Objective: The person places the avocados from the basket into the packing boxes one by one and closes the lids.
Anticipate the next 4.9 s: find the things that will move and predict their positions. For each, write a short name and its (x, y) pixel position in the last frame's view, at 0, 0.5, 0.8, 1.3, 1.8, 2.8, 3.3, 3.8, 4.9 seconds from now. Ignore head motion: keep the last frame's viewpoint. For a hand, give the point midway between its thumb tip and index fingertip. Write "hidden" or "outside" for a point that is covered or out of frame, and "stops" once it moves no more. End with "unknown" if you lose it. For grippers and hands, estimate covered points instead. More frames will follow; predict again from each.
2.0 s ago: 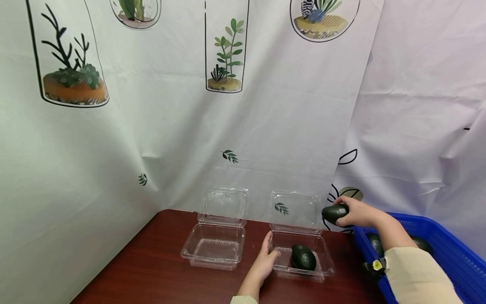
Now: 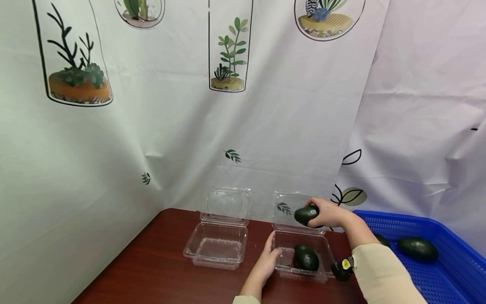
dark green avocado: (306, 215) (301, 222) (294, 228) (289, 240) (286, 251) (283, 251) (287, 243) stops
right hand: (305, 220) (301, 227) (296, 234) (293, 245) (291, 257) (286, 256) (301, 229) (323, 232) (323, 238)

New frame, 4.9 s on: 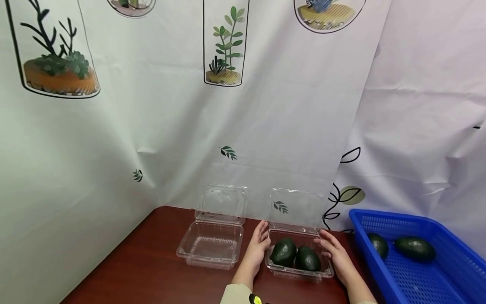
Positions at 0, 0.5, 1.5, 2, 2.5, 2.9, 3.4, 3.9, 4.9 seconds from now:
dark green avocado: (283, 253) (283, 253) (283, 253) (283, 253) (283, 253) (283, 253) (292, 232) (306, 231) (307, 232)
dark green avocado: (308, 259) (308, 259) (308, 259) (308, 259) (308, 259) (308, 259) (315, 237) (326, 238) (329, 239)
clear plastic clamshell box: (296, 243) (298, 244) (297, 242) (296, 238) (296, 237) (297, 237) (306, 235) (319, 234) (321, 235)
left hand: (264, 232) (265, 232) (266, 233) (267, 242) (272, 248) (272, 247) (274, 239) (283, 242) (286, 239)
right hand: (320, 238) (321, 237) (325, 236) (327, 242) (324, 243) (324, 244) (336, 244) (351, 246) (356, 262)

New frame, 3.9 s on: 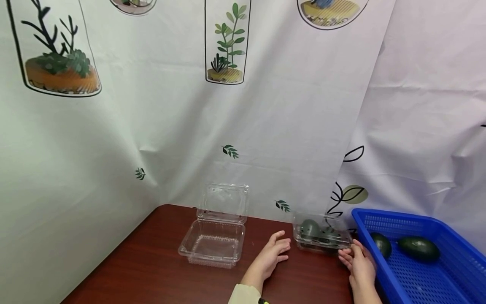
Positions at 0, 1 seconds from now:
right hand: (354, 246) (358, 262)

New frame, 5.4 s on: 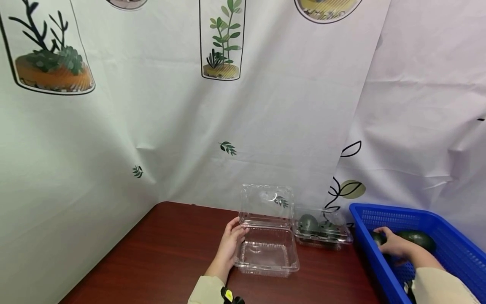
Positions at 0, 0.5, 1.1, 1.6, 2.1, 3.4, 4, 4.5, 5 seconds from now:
dark green avocado: hidden hidden (381, 224) (371, 207) (364, 203) (341, 202) (333, 203) (327, 202) (321, 203)

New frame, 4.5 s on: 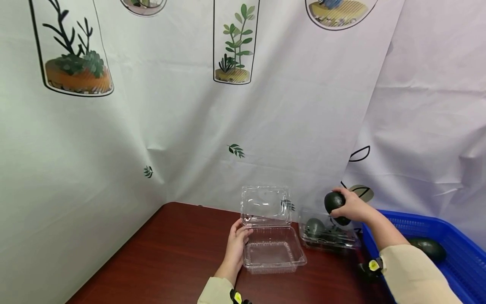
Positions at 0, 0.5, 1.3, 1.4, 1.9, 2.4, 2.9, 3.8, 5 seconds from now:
dark green avocado: (336, 206) (329, 207) (318, 208) (316, 208) (305, 213) (296, 218) (289, 226) (281, 243) hidden
right hand: (331, 205) (325, 205) (313, 207) (311, 208) (301, 213) (291, 218) (284, 227) (277, 246) unknown

